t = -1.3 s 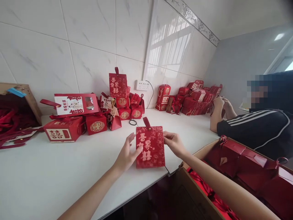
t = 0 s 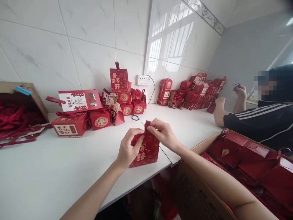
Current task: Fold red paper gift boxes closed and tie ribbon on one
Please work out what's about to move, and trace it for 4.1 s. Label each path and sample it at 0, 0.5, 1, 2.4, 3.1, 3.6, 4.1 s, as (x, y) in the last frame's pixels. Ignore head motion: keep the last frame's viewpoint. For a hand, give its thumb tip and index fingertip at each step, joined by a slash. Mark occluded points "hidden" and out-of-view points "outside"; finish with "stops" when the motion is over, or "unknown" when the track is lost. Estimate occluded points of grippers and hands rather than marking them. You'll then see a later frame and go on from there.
red patterned gift box with ribbon loop: (146, 149) (147, 150) (146, 150) (146, 150) (141, 131) (150, 138) (143, 143)
left hand: (141, 135)/(145, 132) (144, 135)/(149, 131) (144, 134)/(149, 132) (141, 137)/(145, 125) (132, 128)/(132, 127) (138, 133)/(140, 134) (138, 134)/(141, 139)
right hand: (148, 126)/(148, 130) (150, 131)/(147, 131) (150, 133)/(146, 132) (152, 134)/(147, 131) (156, 140)/(158, 129) (160, 129)/(152, 134) (162, 133)/(153, 141)

